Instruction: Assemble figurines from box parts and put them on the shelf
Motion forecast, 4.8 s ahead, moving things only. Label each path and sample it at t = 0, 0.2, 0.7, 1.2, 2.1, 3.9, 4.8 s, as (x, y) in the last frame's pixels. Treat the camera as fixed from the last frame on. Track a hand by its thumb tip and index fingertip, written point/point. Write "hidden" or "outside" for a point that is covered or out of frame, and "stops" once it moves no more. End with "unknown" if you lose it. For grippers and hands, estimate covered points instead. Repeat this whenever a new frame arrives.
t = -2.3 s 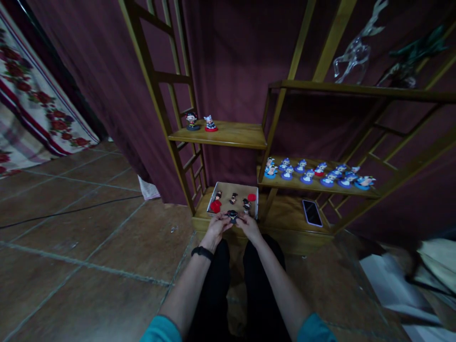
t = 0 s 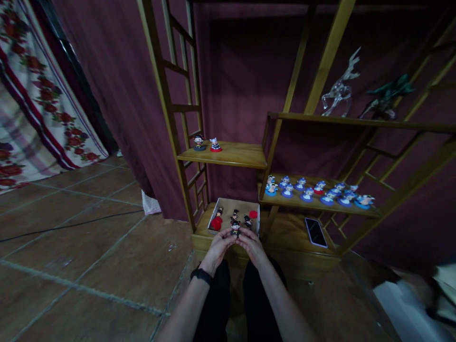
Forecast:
black-haired figurine on a dark base: (236, 230) (234, 230) (231, 234) (239, 243) (240, 231) hidden (255, 147)
left hand: (237, 237)/(236, 229) (238, 239)/(237, 230) (238, 244)/(234, 236) (243, 256)/(239, 244) (251, 244)/(246, 233) unknown
right hand: (241, 236)/(240, 230) (241, 237)/(240, 230) (240, 241)/(238, 234) (246, 253)/(243, 245) (256, 242)/(252, 232) (263, 254)/(260, 253) (259, 254)/(255, 253)

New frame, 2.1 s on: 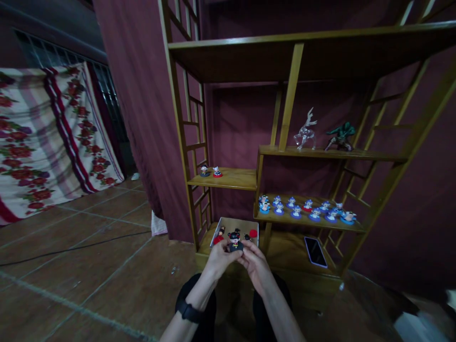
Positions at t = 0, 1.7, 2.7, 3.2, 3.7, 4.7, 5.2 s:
black-haired figurine on a dark base: (235, 242) hidden (249, 173) stops
right hand: (247, 250)/(244, 242) (259, 268)/(257, 268) (256, 268)/(253, 268) (252, 260)/(248, 258) (248, 236)/(245, 236) (250, 243)/(247, 238) (246, 244)/(247, 238)

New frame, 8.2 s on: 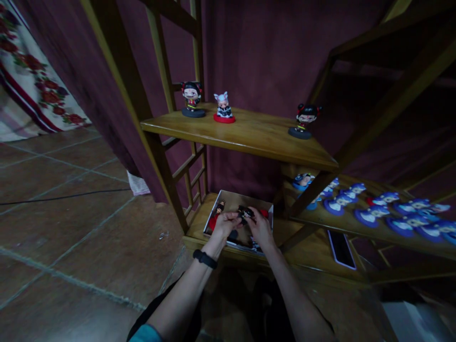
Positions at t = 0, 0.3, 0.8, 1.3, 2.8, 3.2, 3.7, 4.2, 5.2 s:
right hand: (247, 219)/(247, 208) (247, 219)/(246, 209) (248, 219)/(250, 208) (244, 220)/(244, 220) (246, 219)/(244, 221) (247, 219)/(246, 222) (248, 218)/(245, 216) (248, 219)/(248, 215) (250, 233)/(248, 221)

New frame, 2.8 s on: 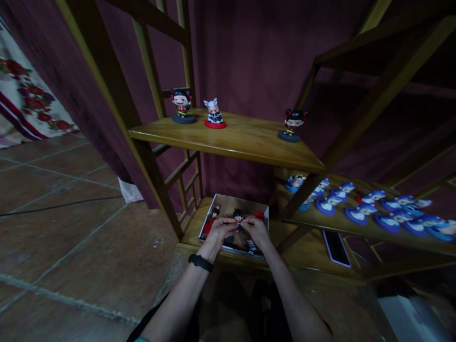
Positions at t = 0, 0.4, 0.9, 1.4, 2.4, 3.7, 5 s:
black-haired figurine with hair buns: (239, 218) (238, 217) (237, 217) (239, 217) (238, 222) (231, 261) (225, 256)
dark round figurine base: (239, 226) (239, 227) (238, 226) (239, 224) (238, 232) (235, 273) (229, 265)
left hand: (240, 225)/(237, 222) (241, 225)/(238, 222) (238, 224)/(235, 220) (238, 220)/(235, 217) (234, 229)/(235, 224) (231, 279)/(230, 265) (221, 266)/(224, 256)
right hand: (241, 223)/(240, 225) (243, 223)/(241, 226) (243, 221)/(240, 220) (243, 223)/(244, 219) (245, 238)/(243, 225) (244, 277)/(241, 263) (237, 268)/(236, 261)

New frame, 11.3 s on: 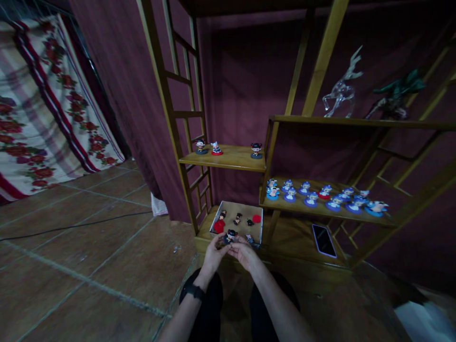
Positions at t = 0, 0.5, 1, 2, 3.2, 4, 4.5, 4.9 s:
right hand: (231, 244)/(232, 238) (232, 243)/(231, 238) (235, 240)/(233, 235) (239, 236)/(236, 232) (233, 243)/(233, 237) (236, 242)/(236, 236) stops

